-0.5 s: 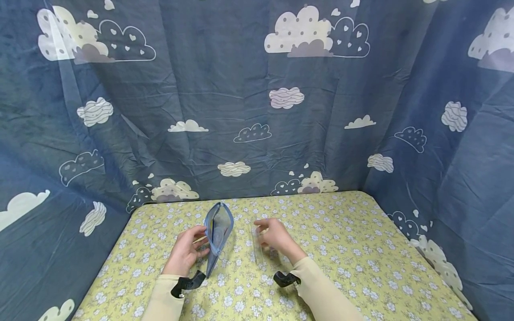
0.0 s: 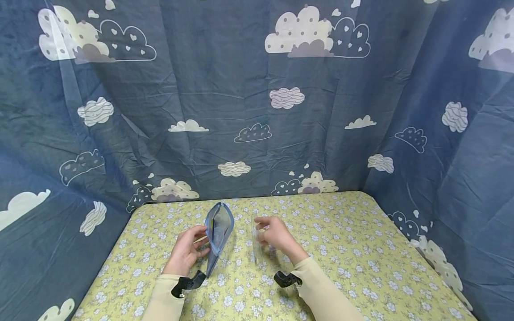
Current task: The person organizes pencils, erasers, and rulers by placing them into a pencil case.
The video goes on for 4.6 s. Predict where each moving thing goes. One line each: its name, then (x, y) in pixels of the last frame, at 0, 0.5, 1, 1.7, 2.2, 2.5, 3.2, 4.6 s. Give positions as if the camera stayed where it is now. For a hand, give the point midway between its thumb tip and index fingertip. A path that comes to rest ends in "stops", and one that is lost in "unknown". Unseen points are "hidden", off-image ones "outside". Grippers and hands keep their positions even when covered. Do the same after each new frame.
clear plastic ruler: (255, 239) (254, 236) (250, 235) (240, 233) (231, 231) (226, 231) (219, 229) (217, 230)
right hand: (264, 228) (260, 223) (254, 221) (244, 216) (238, 216) (234, 216) (228, 217) (230, 217)

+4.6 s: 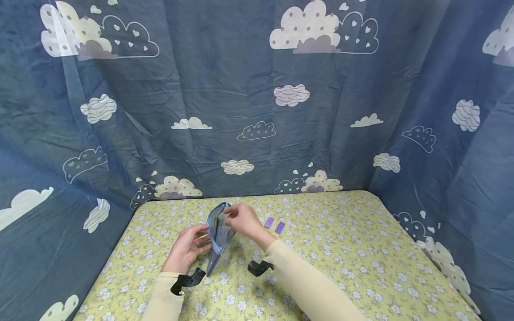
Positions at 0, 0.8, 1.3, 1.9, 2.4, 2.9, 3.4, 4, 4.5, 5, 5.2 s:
right hand: (233, 216) (254, 211) (273, 218) (283, 233) (286, 241) stops

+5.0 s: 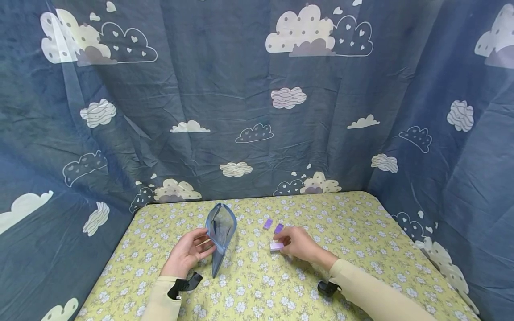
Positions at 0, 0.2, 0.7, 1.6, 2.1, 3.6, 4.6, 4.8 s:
pale lilac eraser: (276, 246) (276, 244) (272, 240) (263, 230) (258, 223) (232, 211) (221, 223) (222, 224)
right hand: (285, 243) (284, 242) (280, 238) (271, 229) (266, 222) (241, 210) (232, 222) (232, 223)

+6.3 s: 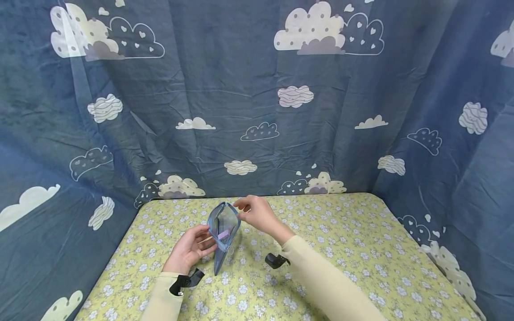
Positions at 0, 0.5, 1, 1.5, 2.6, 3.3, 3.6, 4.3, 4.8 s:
right hand: (243, 209) (265, 203) (280, 212) (288, 222) (289, 228) (290, 231) (290, 232) (289, 230) (290, 227)

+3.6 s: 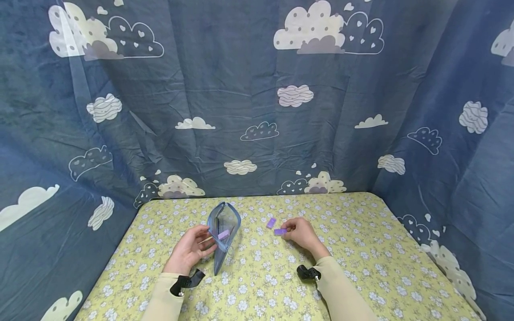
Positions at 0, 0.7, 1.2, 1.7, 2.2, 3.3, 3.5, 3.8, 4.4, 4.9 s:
dark purple eraser: (280, 232) (280, 230) (280, 227) (281, 223) (278, 220) (266, 211) (261, 208) (254, 207) (239, 208) (233, 213)
right hand: (290, 231) (289, 230) (290, 227) (291, 223) (288, 219) (274, 210) (270, 208) (262, 207) (250, 207) (243, 212)

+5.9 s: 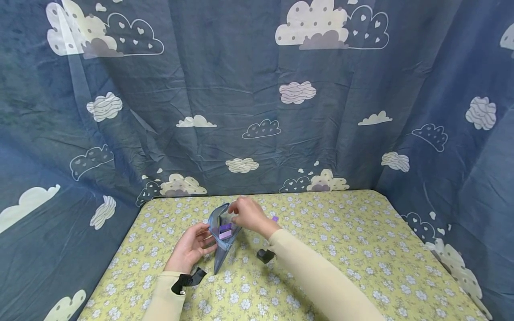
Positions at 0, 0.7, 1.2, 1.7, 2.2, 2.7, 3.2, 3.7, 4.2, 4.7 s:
right hand: (239, 216) (252, 209) (264, 207) (277, 211) (282, 217) (281, 219) (282, 222) (282, 225) stops

